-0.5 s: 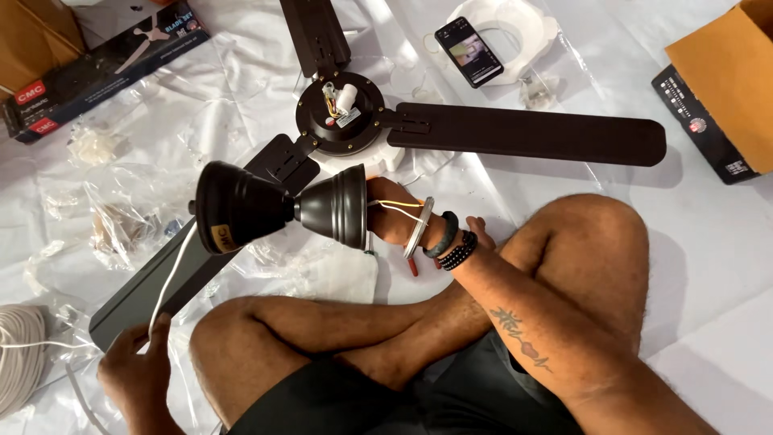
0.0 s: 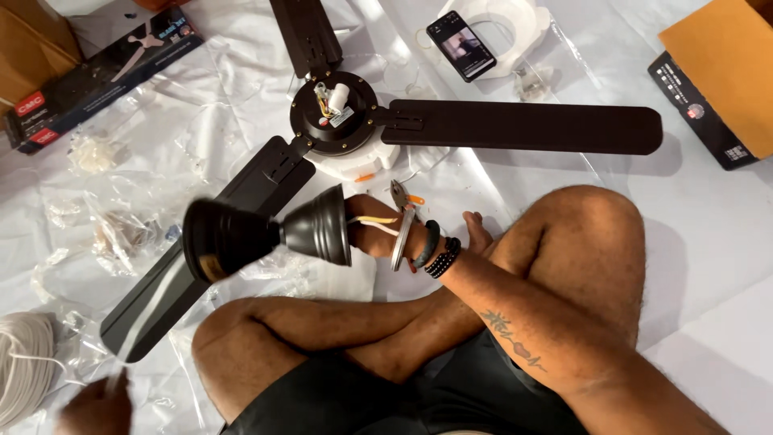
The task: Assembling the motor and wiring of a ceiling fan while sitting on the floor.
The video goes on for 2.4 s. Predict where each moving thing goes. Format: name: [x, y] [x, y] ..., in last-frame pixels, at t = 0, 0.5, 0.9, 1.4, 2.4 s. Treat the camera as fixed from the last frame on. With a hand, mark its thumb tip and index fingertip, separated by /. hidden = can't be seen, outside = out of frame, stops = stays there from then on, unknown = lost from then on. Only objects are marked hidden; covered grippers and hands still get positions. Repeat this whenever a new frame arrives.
black fan downrod with two canopy cups: [273, 232] [324, 100] [368, 113] [354, 125] [213, 79]
white electrical cable: [145, 314] [25, 164] [230, 214] [249, 194] [249, 194]
left hand: [122, 370]/[117, 383] [139, 222]/[135, 211] [318, 199]/[271, 171] [352, 207]/[357, 196] [218, 75]/[223, 81]
right hand: [342, 238]/[334, 235] [388, 158]/[380, 145] [405, 163]/[402, 176] [380, 166]/[379, 181] [337, 216]/[338, 187]

